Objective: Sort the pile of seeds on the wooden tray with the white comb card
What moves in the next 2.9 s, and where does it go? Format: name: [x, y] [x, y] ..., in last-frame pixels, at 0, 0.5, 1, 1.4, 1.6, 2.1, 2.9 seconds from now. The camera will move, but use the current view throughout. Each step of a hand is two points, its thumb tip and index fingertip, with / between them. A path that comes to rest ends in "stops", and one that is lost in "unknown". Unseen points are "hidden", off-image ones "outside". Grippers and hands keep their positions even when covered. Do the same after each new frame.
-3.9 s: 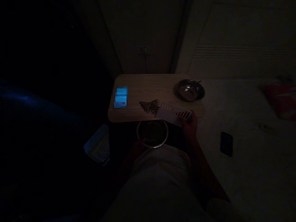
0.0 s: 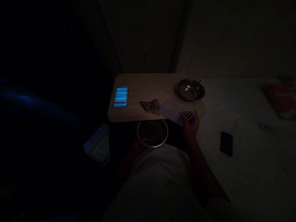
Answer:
white comb card: [177, 113] [175, 114] [176, 114] [177, 114] [179, 114] [174, 111] [183, 111]
right hand: [183, 115]/[186, 115] [181, 116]/[185, 115] [182, 116]/[185, 115] [182, 116]/[186, 115] [185, 115]/[189, 114] [181, 114]/[183, 114] [188, 114]/[192, 114]

